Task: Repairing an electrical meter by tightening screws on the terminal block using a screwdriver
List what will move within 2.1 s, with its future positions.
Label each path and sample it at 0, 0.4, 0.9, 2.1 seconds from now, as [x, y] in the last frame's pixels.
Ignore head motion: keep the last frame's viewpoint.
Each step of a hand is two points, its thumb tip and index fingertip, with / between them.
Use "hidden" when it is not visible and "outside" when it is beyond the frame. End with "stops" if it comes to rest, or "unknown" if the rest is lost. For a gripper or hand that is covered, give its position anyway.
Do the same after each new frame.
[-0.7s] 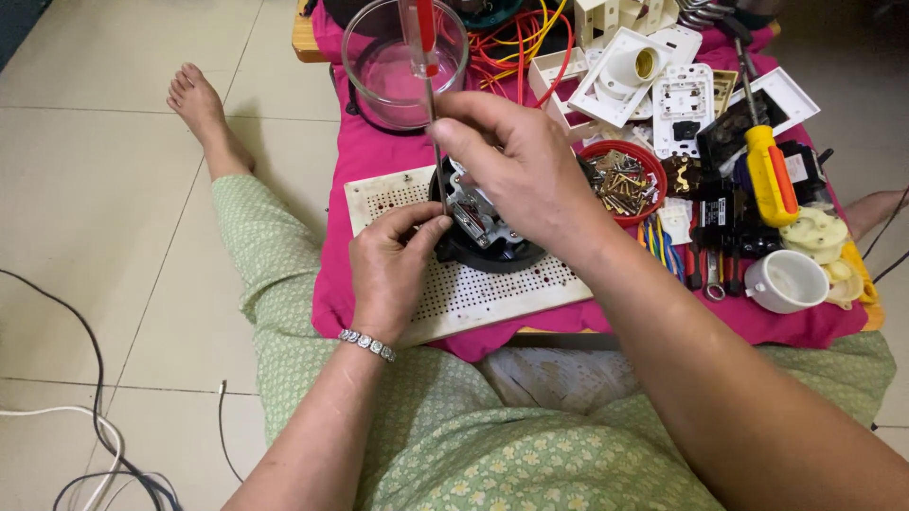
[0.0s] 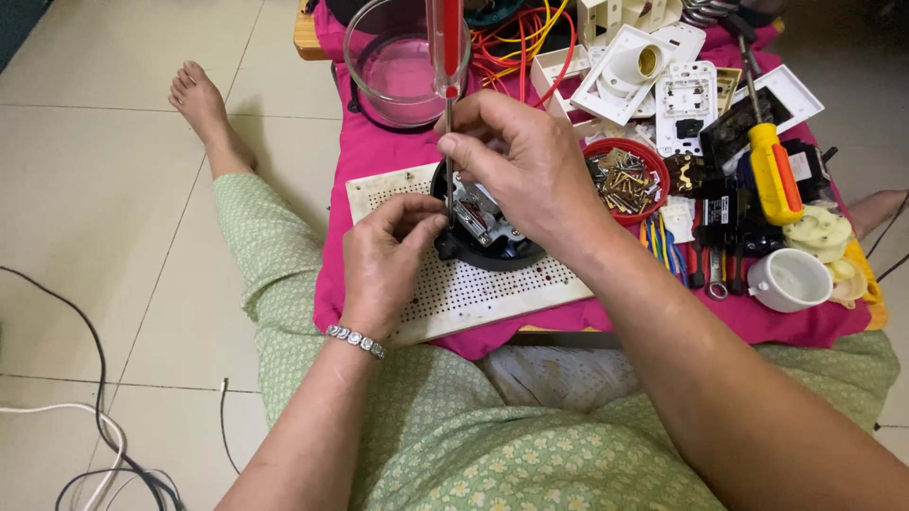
screwdriver with clear and red handle: [449, 89] [448, 107] [446, 118] [438, 132]
left hand: [438, 225]/[441, 209] [415, 241]/[416, 213] [423, 246]/[423, 220] [431, 237]/[427, 217]
right hand: [449, 148]/[448, 139] [453, 159]/[455, 150] [450, 168]/[456, 157] [446, 177]/[450, 161]

